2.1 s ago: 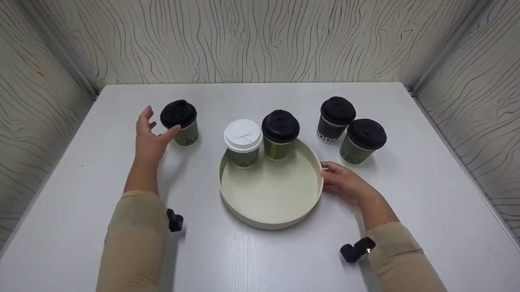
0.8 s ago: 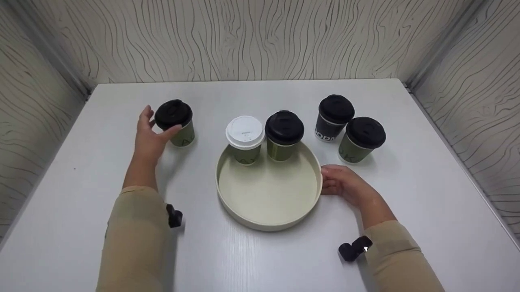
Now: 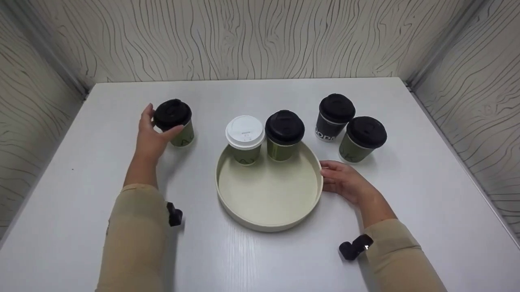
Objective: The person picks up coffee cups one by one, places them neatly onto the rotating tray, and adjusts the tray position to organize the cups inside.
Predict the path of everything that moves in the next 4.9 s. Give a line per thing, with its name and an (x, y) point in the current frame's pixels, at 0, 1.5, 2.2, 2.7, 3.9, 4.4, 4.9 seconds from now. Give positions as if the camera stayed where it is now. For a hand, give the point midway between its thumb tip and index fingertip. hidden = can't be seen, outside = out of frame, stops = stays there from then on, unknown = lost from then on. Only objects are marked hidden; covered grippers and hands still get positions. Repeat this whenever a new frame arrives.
green cup with black lid: (175, 122) (178, 125) (180, 134) (185, 131) (218, 149) (224, 157) (227, 163)
left hand: (173, 121) (181, 127) (183, 135) (188, 134) (220, 152) (227, 161) (229, 167)

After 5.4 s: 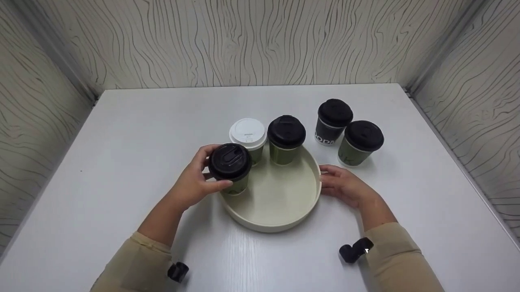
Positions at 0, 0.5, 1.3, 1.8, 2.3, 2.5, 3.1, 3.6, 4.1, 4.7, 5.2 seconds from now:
green cup with white lid: (249, 140) (249, 140) (249, 140) (249, 140) (249, 140) (249, 140) (245, 142) (244, 142) (242, 143) (239, 146) (235, 152)
green cup with black lid: (286, 140) (286, 140) (286, 140) (286, 140) (286, 140) (286, 140) (282, 138) (282, 138) (279, 137) (274, 136) (267, 135)
green cup with black lid: (232, 169) (232, 171) (233, 172) (233, 171) (233, 171) (233, 171) (234, 175) (233, 175) (234, 177) (237, 182) (240, 187)
left hand: (234, 172) (235, 174) (235, 175) (234, 174) (223, 166) (216, 161) (207, 157) (203, 157) (206, 159) (217, 163) (223, 167)
right hand: (322, 181) (321, 181) (321, 181) (321, 181) (321, 182) (321, 180) (321, 177) (323, 184) (322, 181) (321, 175) (320, 171)

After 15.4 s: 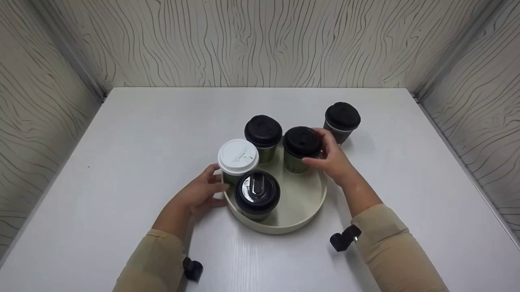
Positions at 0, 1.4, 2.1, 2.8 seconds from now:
green cup with black lid: (258, 195) (262, 197) (266, 198) (271, 198)
green cup with black lid: (301, 149) (297, 146) (295, 144) (292, 143)
right hand: (314, 152) (324, 148) (328, 147) (333, 146)

